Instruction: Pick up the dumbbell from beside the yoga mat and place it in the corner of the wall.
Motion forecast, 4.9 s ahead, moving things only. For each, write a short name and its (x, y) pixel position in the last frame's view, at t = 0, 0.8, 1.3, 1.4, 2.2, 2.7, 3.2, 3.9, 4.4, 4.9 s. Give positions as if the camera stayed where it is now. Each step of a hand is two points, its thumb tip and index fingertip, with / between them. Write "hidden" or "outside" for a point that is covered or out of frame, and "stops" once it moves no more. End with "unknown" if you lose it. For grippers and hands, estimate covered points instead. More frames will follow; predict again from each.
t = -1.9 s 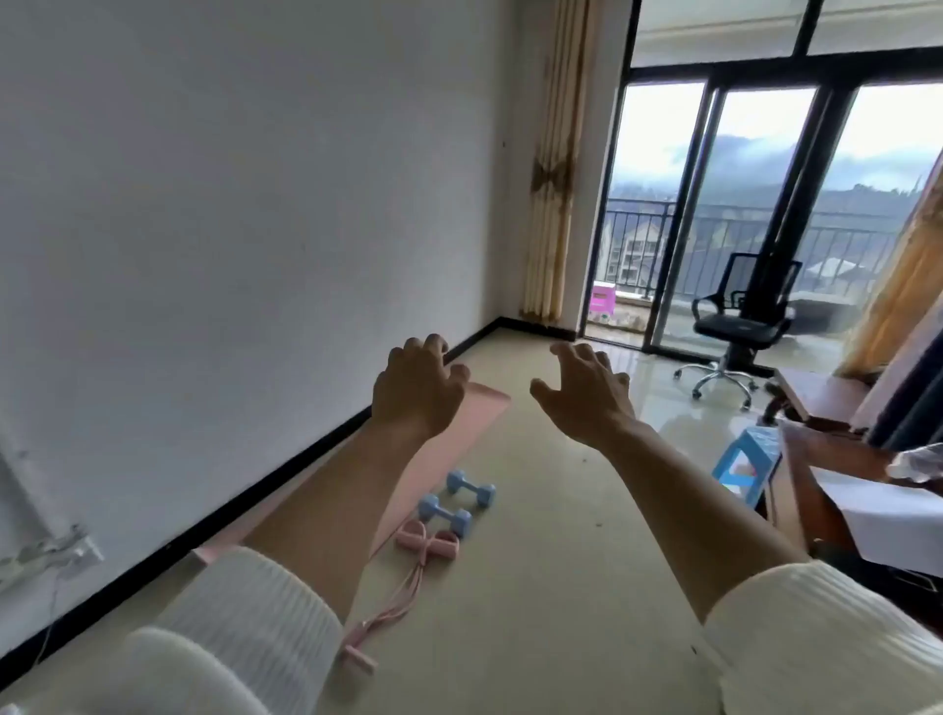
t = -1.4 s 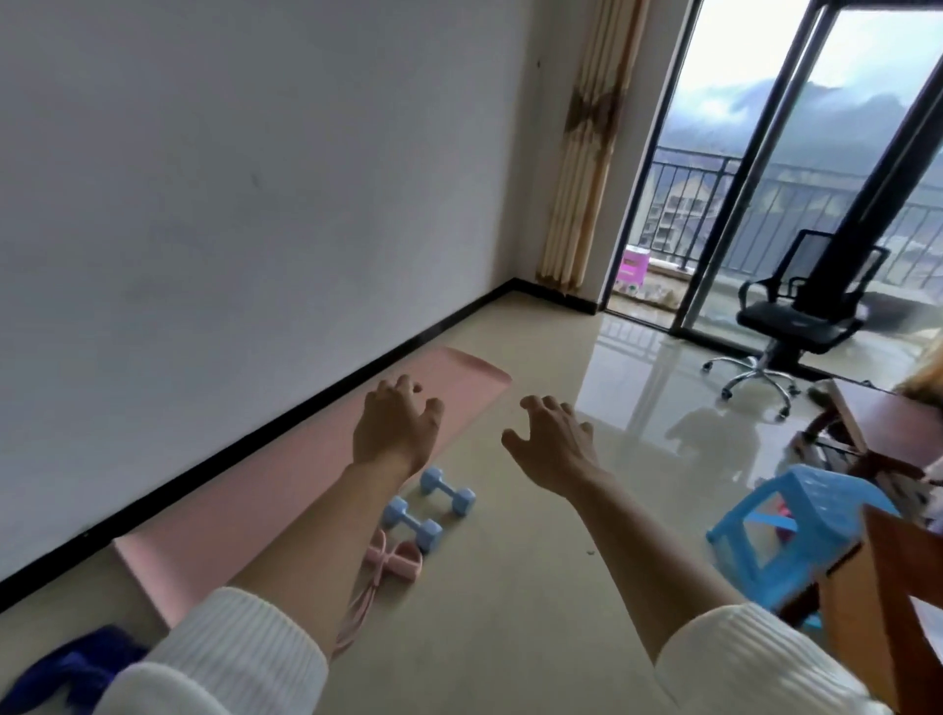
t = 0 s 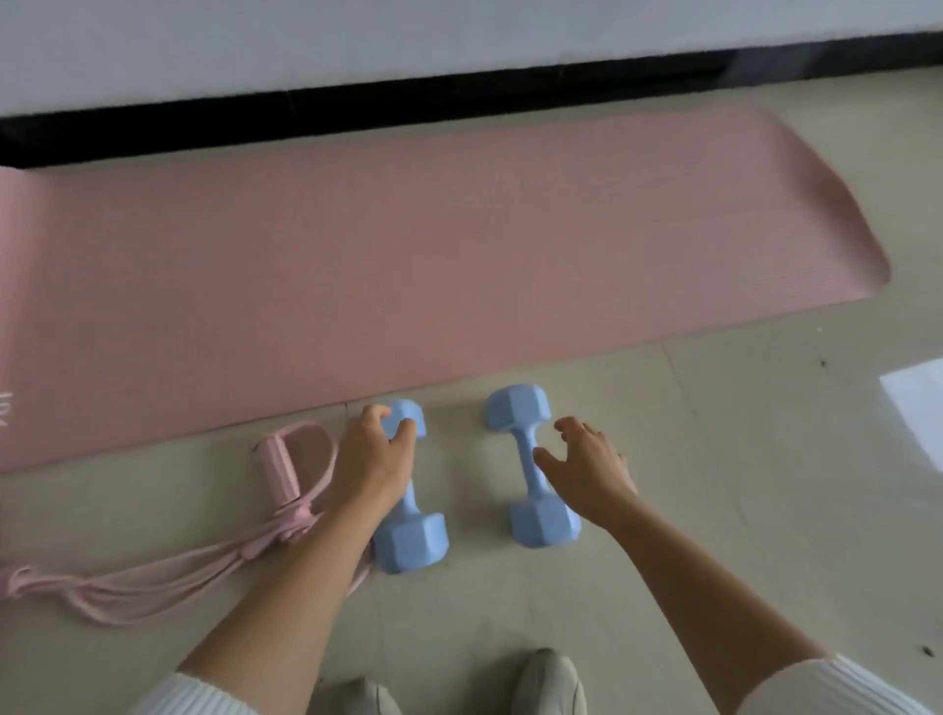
light blue dumbbell: (405, 491) (405, 484) (407, 491) (414, 488) hidden hidden hidden outside outside outside
light blue dumbbell: (530, 464) (529, 466) (526, 477) (528, 477) hidden hidden hidden outside outside outside
left hand: (401, 419)/(384, 410) (414, 456)/(410, 468) (408, 452)/(414, 469) (414, 449)/(420, 466) outside unknown
right hand: (538, 447)/(556, 423) (509, 445)/(514, 457) (516, 459)/(514, 470) (518, 459)/(515, 469) outside unknown

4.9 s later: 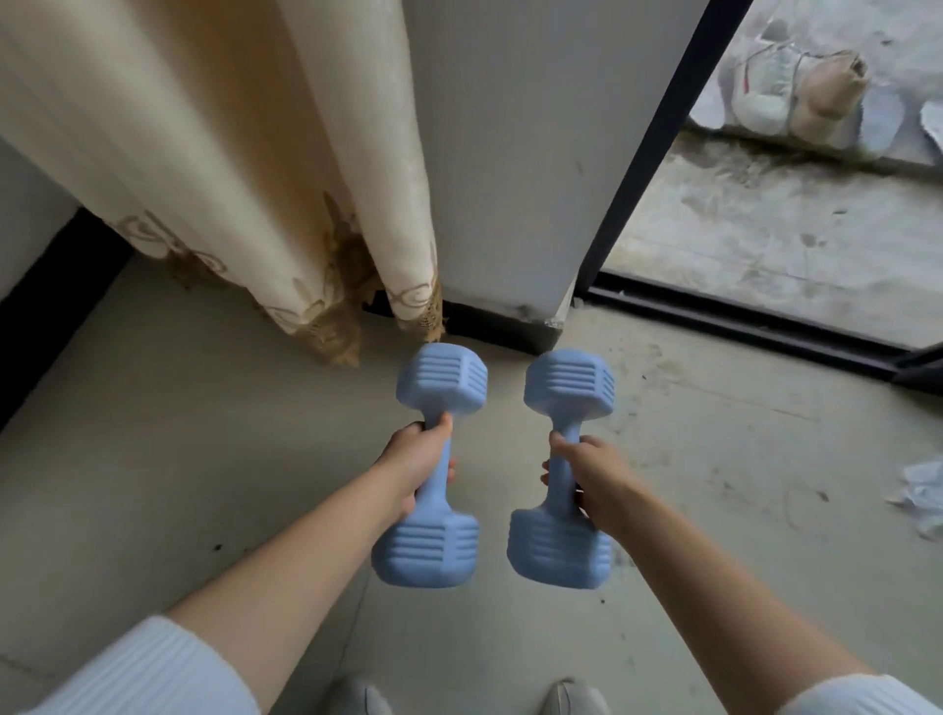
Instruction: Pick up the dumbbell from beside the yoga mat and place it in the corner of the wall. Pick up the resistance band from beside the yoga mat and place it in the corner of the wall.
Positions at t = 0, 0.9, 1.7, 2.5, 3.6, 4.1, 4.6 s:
light blue dumbbell: (433, 466) (461, 416) (467, 405) (476, 368) stops
light blue dumbbell: (563, 469) (535, 432) (536, 423) (537, 389) stops
left hand: (448, 408)/(449, 433) (482, 376)/(473, 395) (477, 386)/(464, 377) unknown
right hand: (547, 434)/(546, 449) (525, 403)/(525, 414) (525, 410)/(533, 422) unknown

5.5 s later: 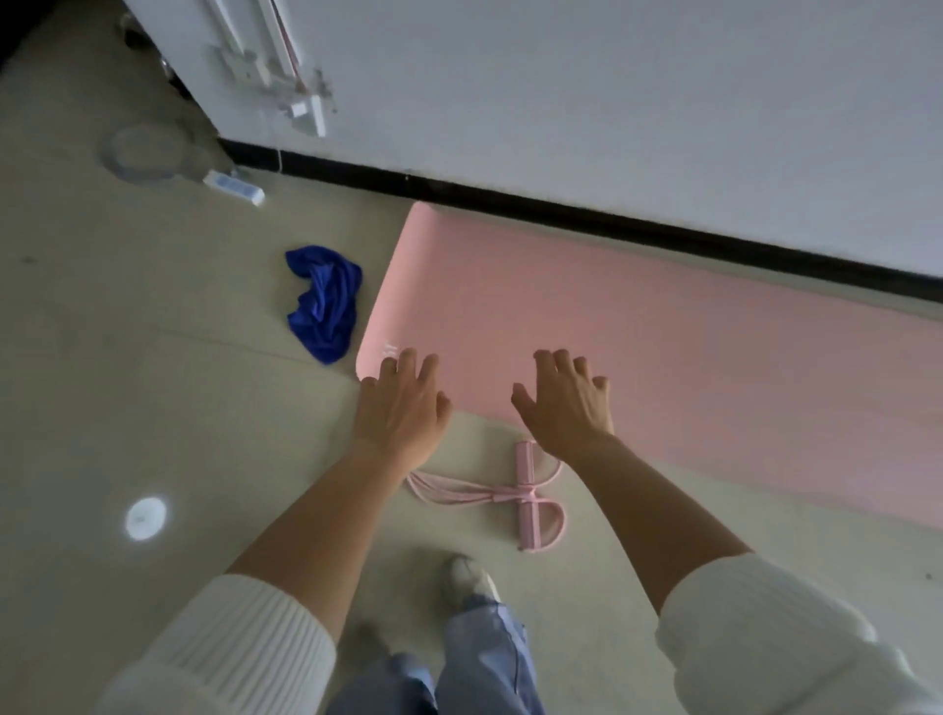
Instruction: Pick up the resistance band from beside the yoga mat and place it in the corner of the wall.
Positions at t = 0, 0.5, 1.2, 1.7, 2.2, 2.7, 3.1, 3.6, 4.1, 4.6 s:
pink pedal resistance band: (489, 494) (489, 494) (451, 486) (461, 498) (498, 481) (881, 628) outside hidden outside outside
left hand: (438, 387)/(428, 360) (407, 480)/(405, 464) (394, 457)/(362, 439) (413, 478)/(403, 441) (441, 475)/(449, 445) (736, 676)/(753, 510) unknown
right hand: (518, 381)/(538, 362) (489, 514)/(507, 497) (490, 494)/(525, 480) (485, 513)/(501, 488) (524, 510)/(532, 480) outside unknown

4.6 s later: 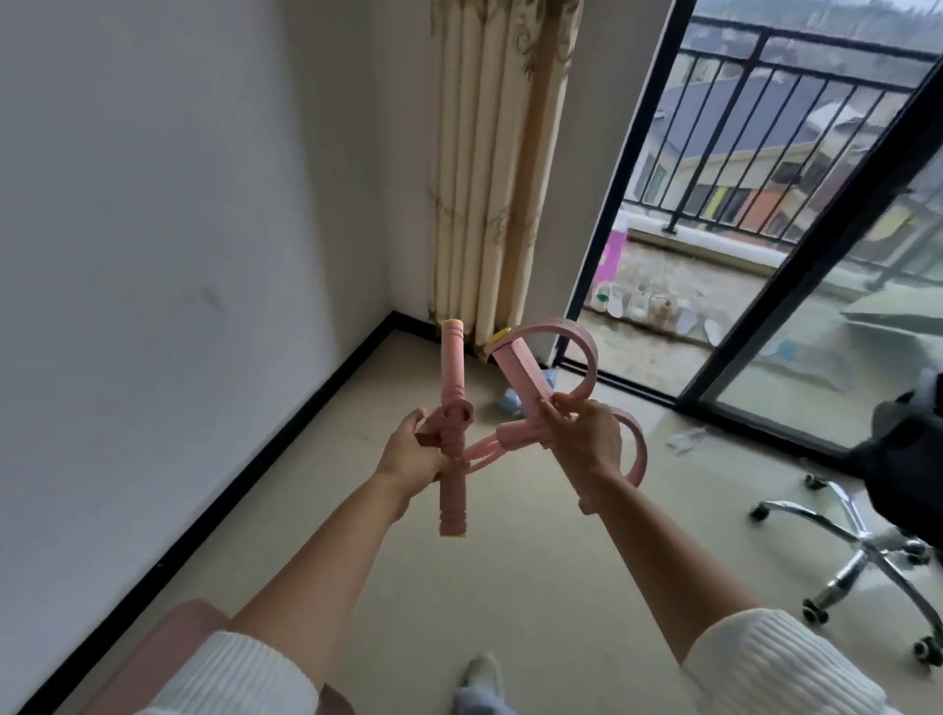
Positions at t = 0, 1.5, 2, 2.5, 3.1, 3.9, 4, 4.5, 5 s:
pink pedal resistance band: (513, 425) (462, 382) (466, 386) (464, 392) (478, 394) (482, 389) (481, 387) (471, 378) (471, 378)
left hand: (464, 457)/(427, 407) (451, 362)/(446, 363) (453, 383)/(457, 377) (454, 396)/(448, 394) (478, 398)/(474, 395) (470, 395)/(465, 390) (463, 386)/(460, 381) (420, 310)/(416, 309) (347, 297)/(333, 294)
right hand: (542, 397)/(545, 400) (460, 356)/(465, 361) (480, 379)/(477, 378) (481, 386)/(485, 377) (487, 384)/(490, 375) (493, 376)/(498, 365) (487, 376)/(492, 367) (438, 315)/(440, 307) (381, 285)/(372, 276)

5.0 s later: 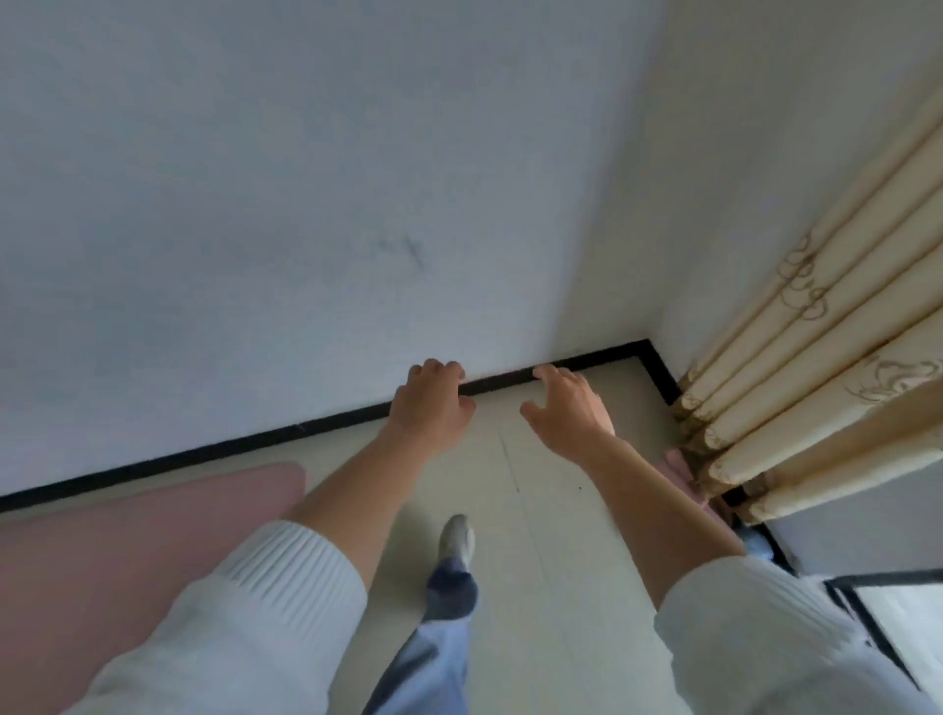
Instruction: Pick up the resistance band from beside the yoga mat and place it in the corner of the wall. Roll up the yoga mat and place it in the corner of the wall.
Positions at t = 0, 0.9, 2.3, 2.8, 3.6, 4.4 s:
pink yoga mat: (118, 575) (118, 575) (118, 575) (118, 575) (155, 631) (167, 623)
left hand: (461, 389)/(458, 367) outside outside (191, 656)/(202, 623) (224, 620)/(230, 595) (204, 603)/(207, 595)
right hand: (529, 397)/(538, 366) outside outside (245, 655)/(268, 637) (259, 627)/(257, 636) (197, 651)/(229, 619)

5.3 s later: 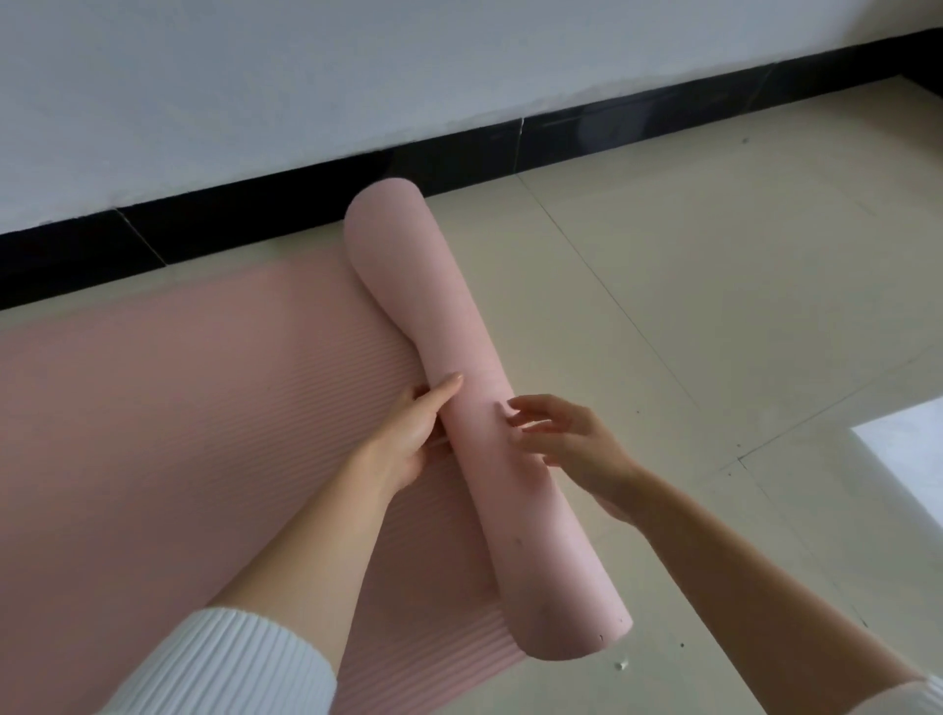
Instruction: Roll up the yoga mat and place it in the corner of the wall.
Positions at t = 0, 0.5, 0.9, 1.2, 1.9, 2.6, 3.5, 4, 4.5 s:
pink yoga mat: (449, 420) (402, 427) (374, 439) (338, 464) (214, 524) (17, 608) outside outside outside
left hand: (466, 374)/(457, 384) (361, 429)/(364, 408) (362, 426)/(348, 425) (296, 450)/(295, 449) (153, 533)/(155, 518) outside outside outside outside
right hand: (507, 443)/(503, 405) (402, 492)/(431, 406) (425, 469)/(413, 425) (370, 460)/(376, 435) (233, 512)/(248, 475) (4, 616)/(39, 562) outside outside outside

